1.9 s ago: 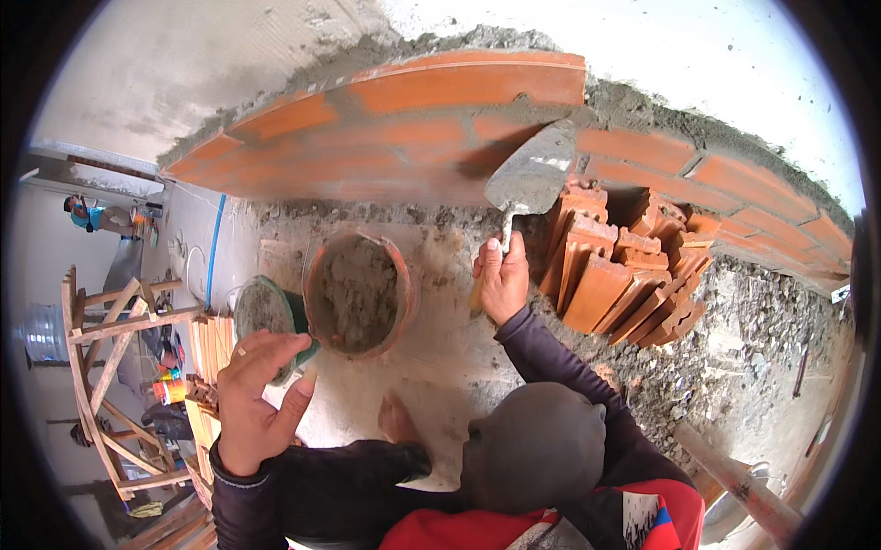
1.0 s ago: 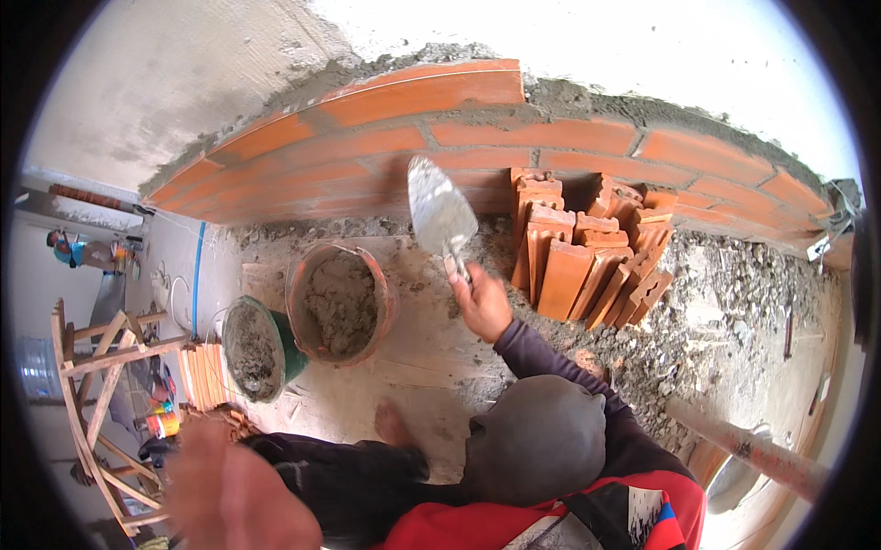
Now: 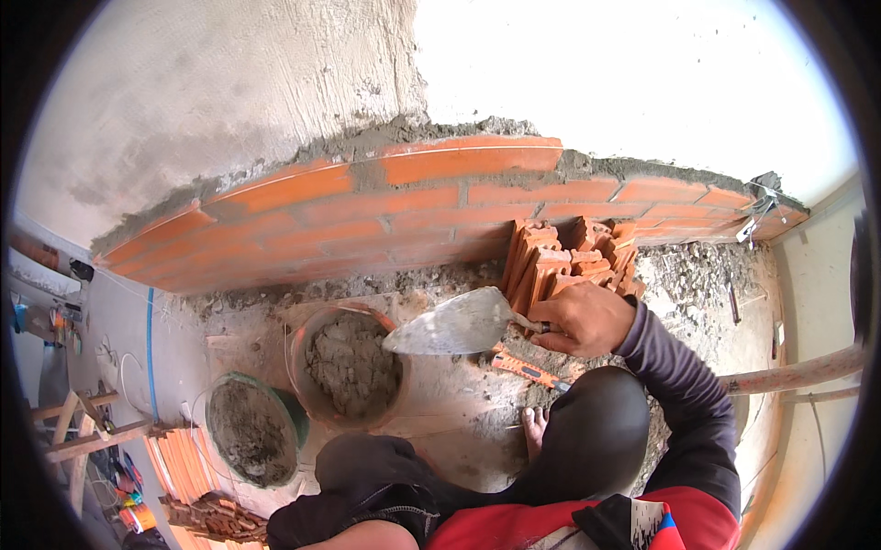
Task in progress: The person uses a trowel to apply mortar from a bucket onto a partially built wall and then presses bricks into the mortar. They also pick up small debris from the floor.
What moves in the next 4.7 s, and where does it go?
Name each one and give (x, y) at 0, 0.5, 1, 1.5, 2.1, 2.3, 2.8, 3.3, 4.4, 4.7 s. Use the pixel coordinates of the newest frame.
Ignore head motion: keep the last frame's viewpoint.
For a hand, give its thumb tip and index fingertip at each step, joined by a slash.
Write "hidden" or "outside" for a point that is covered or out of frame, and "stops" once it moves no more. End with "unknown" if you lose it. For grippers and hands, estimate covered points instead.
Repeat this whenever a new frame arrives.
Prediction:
metal trowel with wooden handle: (471, 323) (428, 350) (439, 356) (431, 311) (367, 351) (346, 330) (368, 319) (387, 377) (387, 356) (366, 373)
right hand: (540, 344)/(543, 329) (487, 362)/(491, 350) (506, 364)/(507, 350) (502, 340)/(497, 317) (421, 357)/(420, 352) (392, 342)/(405, 334) (391, 319)/(412, 299) (405, 381)/(431, 378) (442, 373)/(443, 354) (409, 383)/(422, 371)

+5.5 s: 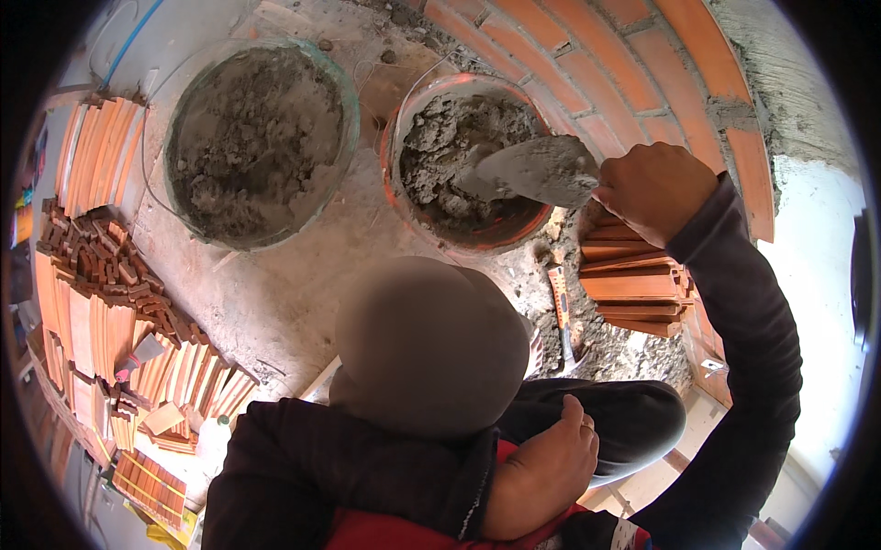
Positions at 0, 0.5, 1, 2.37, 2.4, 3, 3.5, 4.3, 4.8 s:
metal trowel with wooden handle: (548, 170) (583, 112) (492, 202) (573, 160) (572, 165) (525, 209) (510, 229) (691, 292) (721, 272)
left hand: (569, 465)/(578, 433) (565, 471)/(575, 438) (566, 469)/(567, 441) (561, 473)/(569, 438) (560, 473)/(569, 438) (554, 466)/(558, 436) (555, 458)/(555, 437) (545, 450)/(568, 421) (579, 402)/(595, 374)
right hand: (601, 192)/(625, 190) (652, 164)/(667, 167) (524, 227)/(538, 224) (648, 196)/(655, 186) (650, 191)/(657, 183) (599, 184)/(593, 180) (566, 246)/(574, 235) (675, 329)/(678, 321) (701, 322)/(700, 330)

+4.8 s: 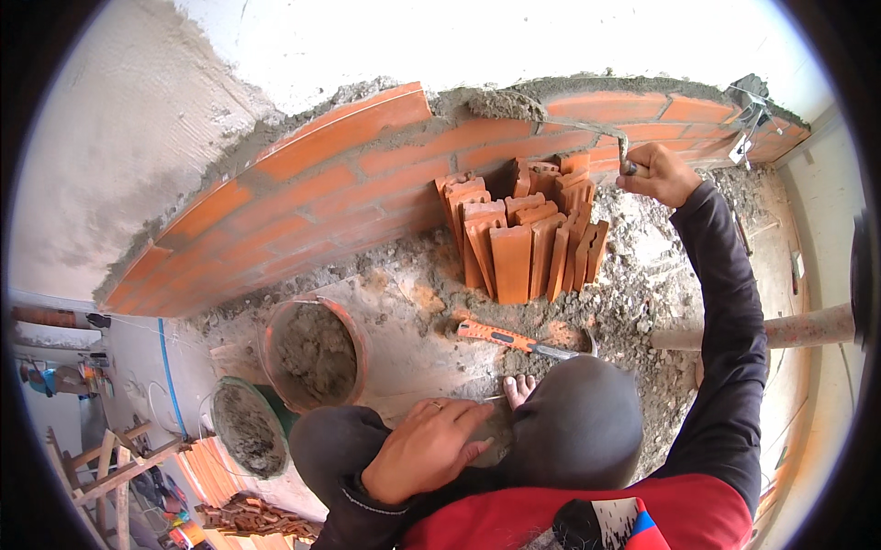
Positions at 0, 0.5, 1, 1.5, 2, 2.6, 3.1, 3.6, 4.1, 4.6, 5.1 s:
metal trowel with wooden handle: (562, 122) (561, 113) (614, 138) (561, 122) (616, 113) (625, 130) (609, 113) (559, 102) (571, 108) (509, 172) (511, 191)
left hand: (484, 446)/(486, 409) (485, 428)/(487, 393) (484, 437)/(487, 400) (486, 457)/(491, 414) (488, 483)/(496, 435) (487, 469)/(491, 426) (493, 471)/(501, 423) (489, 476)/(504, 428) (491, 478)/(503, 429) (483, 471)/(483, 433) (477, 474)/(475, 433)
right hand: (620, 181)/(636, 183) (618, 153)/(628, 155) (648, 186)/(657, 191) (622, 156)/(643, 170) (673, 126)/(698, 142) (675, 165)/(687, 183) (673, 132)/(693, 146) (625, 103)/(657, 118) (631, 112)/(662, 127) (518, 224)/(510, 246) (533, 255)/(549, 263)

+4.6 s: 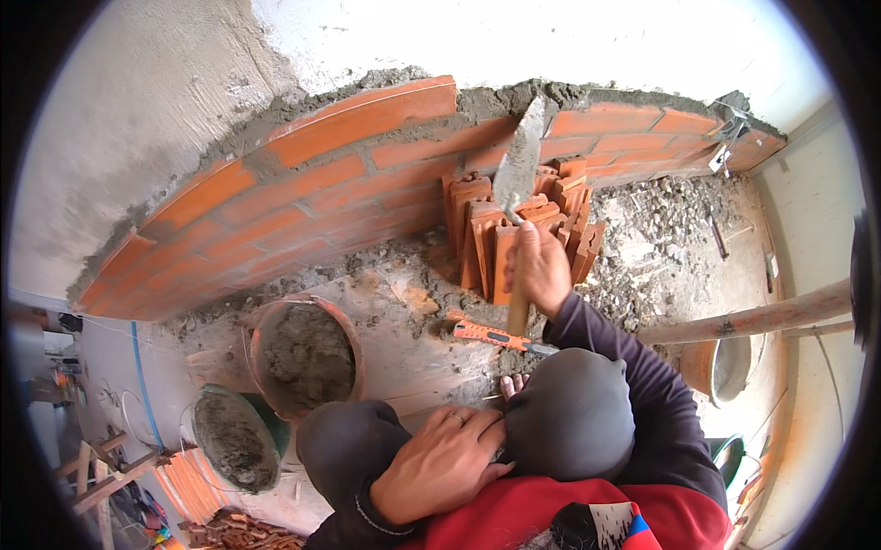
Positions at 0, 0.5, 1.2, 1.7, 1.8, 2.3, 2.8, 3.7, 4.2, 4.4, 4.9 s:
metal trowel with wooden handle: (516, 172) (517, 191) (626, 145) (561, 110) (578, 109) (569, 114) (593, 103) (629, 114) (633, 117) (631, 119) (608, 141)
left hand: (505, 467)/(501, 429) (498, 471)/(492, 429) (506, 462)/(502, 417) (514, 476)/(521, 422) (512, 479)/(519, 425) (514, 478)/(519, 426) (515, 486)/(520, 432) (518, 475)/(524, 422) (515, 476)/(517, 424) stops
right hand: (524, 223)/(515, 244) (538, 253)/(552, 261) (649, 191)/(655, 207) (618, 115)/(637, 124) (634, 110)/(656, 124) (623, 111)/(650, 124) (650, 115)/(663, 120) (663, 116)/(694, 130) (677, 126)/(698, 143) (672, 131)/(693, 148) (644, 183)/(654, 197)

